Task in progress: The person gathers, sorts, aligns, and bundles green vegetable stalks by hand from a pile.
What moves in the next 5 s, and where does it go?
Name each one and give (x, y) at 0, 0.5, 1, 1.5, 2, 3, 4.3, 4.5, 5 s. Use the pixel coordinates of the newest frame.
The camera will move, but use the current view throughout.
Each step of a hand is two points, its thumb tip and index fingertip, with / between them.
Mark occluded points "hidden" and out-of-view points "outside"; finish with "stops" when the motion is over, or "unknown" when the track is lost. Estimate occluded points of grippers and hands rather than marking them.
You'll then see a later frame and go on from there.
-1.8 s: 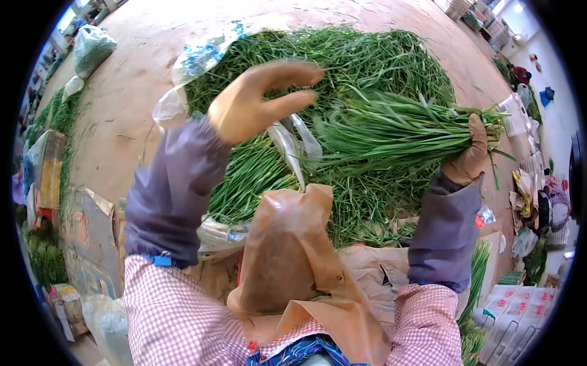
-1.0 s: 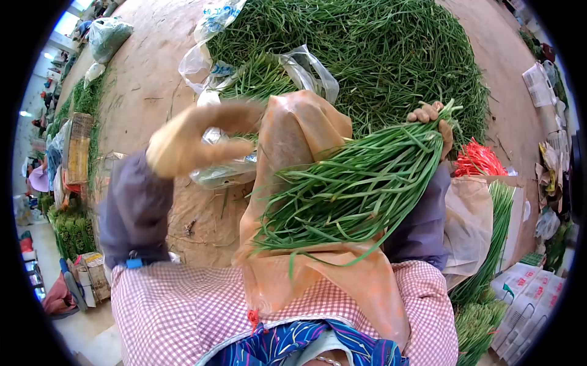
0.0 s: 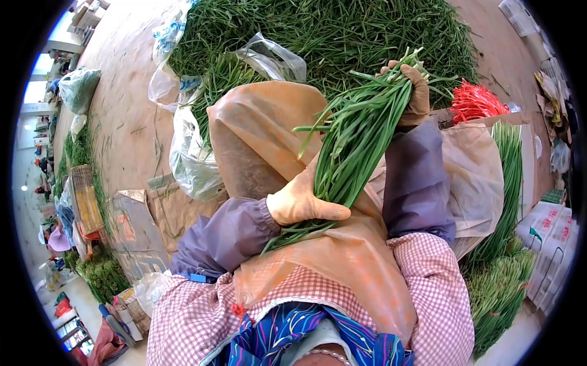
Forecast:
bunch of green chive stalks: (358, 142) (358, 141) (363, 132) (368, 24) (361, 16) (260, 132) (267, 136) stops
left hand: (347, 216)/(345, 148) (347, 209)/(358, 170) (354, 200)/(359, 180) (361, 28)/(356, 23) (328, 46)/outside (222, 205)/(226, 194) (221, 199)/(241, 203) (226, 207)/(240, 204) (233, 212)/(248, 188)
right hand: (405, 67)/(393, 63) (403, 78)/(392, 73) (404, 84)/(393, 79) (368, 103)/(347, 106) (379, 57)/(334, 37) (397, 72)/(401, 70) (352, 121)/(346, 113) (376, 99)/(369, 100) (328, 107)/(328, 93)

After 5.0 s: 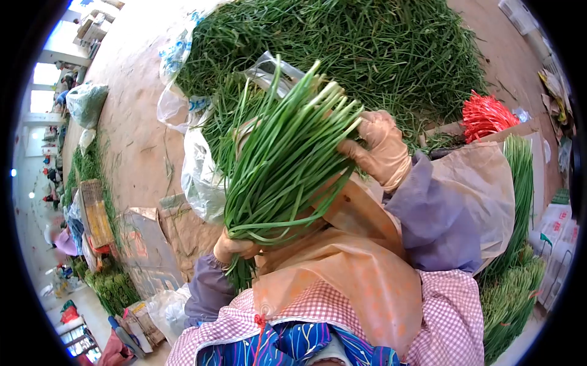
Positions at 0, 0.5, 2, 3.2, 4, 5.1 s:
bunch of green chive stalks: (283, 163) (286, 170) (289, 182) (298, 190) (306, 196) (302, 198)
left hand: (250, 244)/(265, 220) (250, 226)/(266, 222) (262, 255)/(262, 212) (257, 252)/(263, 230) (255, 260)/(264, 225) (255, 265)/(267, 237)
right hand: (345, 141)/(345, 125) (348, 136)/(344, 135) (354, 165)/(332, 124) (441, 68)/(434, 68) (402, 79)/(391, 83) (413, 129)/(413, 120)

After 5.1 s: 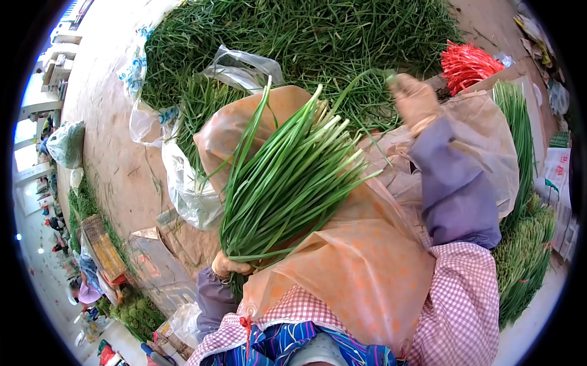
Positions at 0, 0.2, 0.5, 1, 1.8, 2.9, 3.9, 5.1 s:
bunch of green chive stalks: (284, 188) (286, 185) (279, 185) (280, 181) (285, 182) (277, 177) stops
left hand: (252, 266)/(257, 236) (253, 264)/(259, 235) (255, 264)/(262, 236) (255, 263)/(263, 235) (257, 264)/(265, 238) (259, 265)/(268, 242) (258, 264)/(267, 244) (253, 266)/(262, 247)
right hand: (388, 90)/(386, 81) (373, 83)/(372, 66) (313, 99)/(308, 103) (301, 103)/(297, 103) (340, 66)/(336, 75) (365, 111)/(362, 116) (336, 152)/(329, 140) (387, 128)/(383, 128)

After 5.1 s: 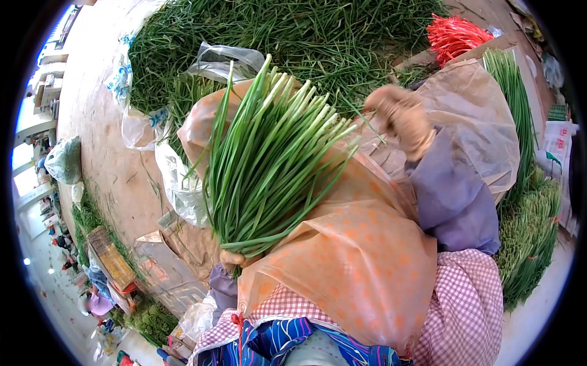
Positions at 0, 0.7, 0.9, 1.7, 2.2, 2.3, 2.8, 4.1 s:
bunch of green chive stalks: (266, 165) (254, 162) (238, 130) (296, 168) (307, 176) (320, 175) (323, 172) (316, 165)
left hand: (249, 257)/(258, 238) (229, 247)/(245, 231) (219, 194)/(223, 182) (245, 256)/(246, 220) (272, 201)/(247, 115) (293, 199)/(272, 116) (319, 202)/(325, 151) (314, 207)/(311, 150)
right hand: (371, 101)/(367, 102) (393, 63)/(382, 64) (376, 109)/(356, 123) (315, 75)/(259, 92) (332, 70)/(267, 93) (344, 71)/(278, 93) (385, 122)/(374, 76) (419, 34)/(426, 26)

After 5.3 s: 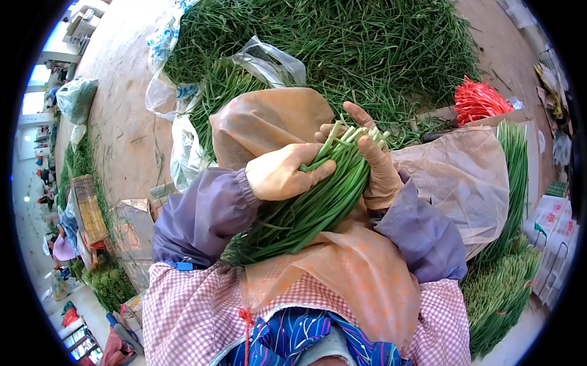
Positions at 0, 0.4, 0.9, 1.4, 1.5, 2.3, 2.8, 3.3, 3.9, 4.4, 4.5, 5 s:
bunch of green chive stalks: (312, 201) (304, 203) (331, 204) (336, 196) (335, 193) (420, 148) (436, 130) (450, 136) (439, 137) (436, 133) (437, 130) (440, 135)
left hand: (335, 169)/(335, 159) (339, 178)/(336, 171) (351, 217)/(367, 187) (346, 209)/(365, 177) (347, 205)/(366, 171) (337, 219)/(352, 191) (362, 129)/(368, 112) (310, 167)/(313, 156) (367, 128)/(370, 104) (349, 88)/(349, 91) (319, 71)/(323, 74) (372, 128)/(365, 109)
right hand: (359, 139)/(350, 114) (350, 144)/(347, 125) (367, 160)/(349, 146) (425, 117)/(414, 92) (412, 154)/(391, 120) (507, 85)/(501, 63) (509, 105)/(509, 88) (540, 136)/(539, 117) (531, 129)/(528, 108) stops

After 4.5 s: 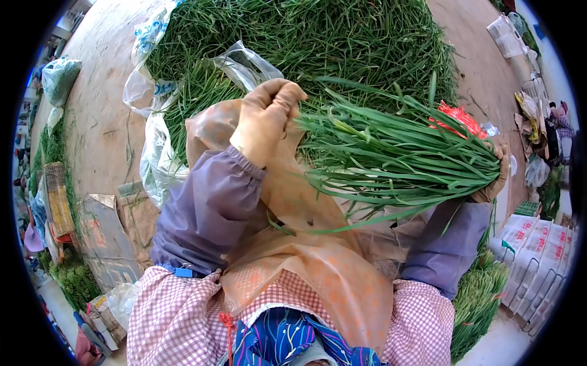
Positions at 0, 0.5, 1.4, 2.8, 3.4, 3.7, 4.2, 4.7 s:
bunch of green chive stalks: (408, 154) (411, 158) (409, 157) (409, 160) (407, 159) (408, 161) (406, 159) (405, 166)
left hand: (302, 90)/(305, 93) (347, 151)/(341, 131) (341, 141)/(330, 135) (352, 149)/(345, 153) (343, 141)/(336, 126) (353, 135)/(347, 129) (355, 159)/(345, 148) (326, 125)/(328, 132)
right hand: (504, 159)/(503, 145) (502, 158)/(501, 142) (501, 158)/(500, 145) (498, 157)/(497, 145) (496, 155)/(495, 144) (494, 153)/(492, 145) (494, 152)/(491, 145) (497, 157)/(496, 143)

